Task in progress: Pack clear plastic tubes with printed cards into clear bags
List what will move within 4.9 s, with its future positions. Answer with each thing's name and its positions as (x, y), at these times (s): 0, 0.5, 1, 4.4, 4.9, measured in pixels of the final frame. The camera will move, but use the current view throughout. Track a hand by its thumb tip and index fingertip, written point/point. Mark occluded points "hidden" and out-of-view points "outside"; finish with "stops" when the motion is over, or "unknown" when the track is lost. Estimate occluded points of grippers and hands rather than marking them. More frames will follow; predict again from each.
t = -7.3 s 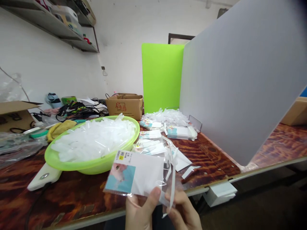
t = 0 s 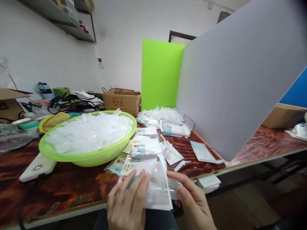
clear bag with printed card: (150, 182) (158, 190) (165, 192) (198, 151) (198, 151)
clear plastic tube: (168, 190) (169, 195) (174, 194) hidden hidden
clear plastic tube: hidden hidden hidden (107, 108) (162, 169)
left hand: (138, 197)/(148, 179) (154, 199)/(161, 183) (157, 199)/(167, 183) unknown
right hand: (178, 191)/(167, 180) (174, 188)/(179, 183) outside/(185, 200) (106, 109)/(108, 108) (168, 162)/(168, 158)

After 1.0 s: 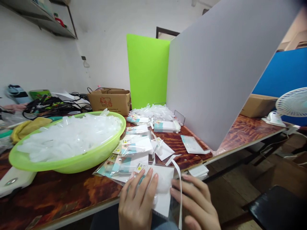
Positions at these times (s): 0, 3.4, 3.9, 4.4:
clear bag with printed card: (156, 187) (187, 144) stops
clear bag with printed card: hidden hidden (119, 171) (137, 171)
clear plastic tube: hidden (90, 108) (149, 164) (153, 168)
right hand: (186, 219)/(172, 191) (89, 109)/(92, 109) (155, 157)/(155, 153) unknown

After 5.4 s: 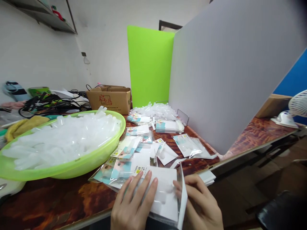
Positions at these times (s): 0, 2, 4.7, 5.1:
clear bag with printed card: (156, 190) (189, 139) stops
clear bag with printed card: (132, 169) (140, 180) (153, 191) (161, 199)
clear plastic tube: hidden hidden (154, 190) (158, 199)
left hand: (144, 199)/(156, 182) (127, 194)/(137, 181) (127, 195)/(144, 178) (136, 208)/(151, 188)
right hand: (177, 194)/(170, 187) (197, 163)/(198, 165) (171, 214)/(158, 199) outside/(158, 203)

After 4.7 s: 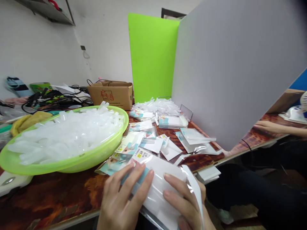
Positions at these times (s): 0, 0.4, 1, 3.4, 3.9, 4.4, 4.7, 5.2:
clear bag with printed card: (161, 188) (168, 195) (172, 197) (193, 137) stops
clear bag with printed card: (120, 167) (120, 167) (120, 167) hidden (99, 195) (137, 200) (157, 201) (168, 193)
clear plastic tube: (161, 186) (165, 195) (169, 195) hidden hidden hidden hidden hidden
clear plastic tube: hidden hidden hidden (99, 110) (142, 179) (153, 199) (164, 203) (168, 189)
left hand: (133, 191)/(150, 175) (143, 203)/(157, 184) (151, 202)/(164, 186) unknown
right hand: (179, 210)/(165, 195) (178, 227)/(166, 200) (184, 226)/(175, 209) (100, 118)/(95, 113) (156, 181)/(146, 167) (161, 198)/(153, 179) (177, 201)/(170, 188) (193, 221)/(176, 188)

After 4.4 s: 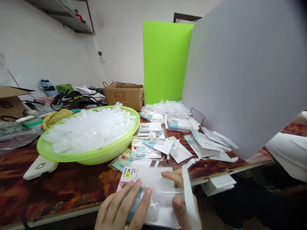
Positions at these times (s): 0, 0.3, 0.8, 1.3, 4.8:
clear bag with printed card: (153, 194) (170, 197) (181, 192) (204, 185) (184, 142)
clear plastic tube: (166, 196) (176, 203) (180, 189) hidden hidden
right hand: (174, 196)/(165, 178) (190, 202)/(182, 188) (208, 224)/(189, 189) unknown

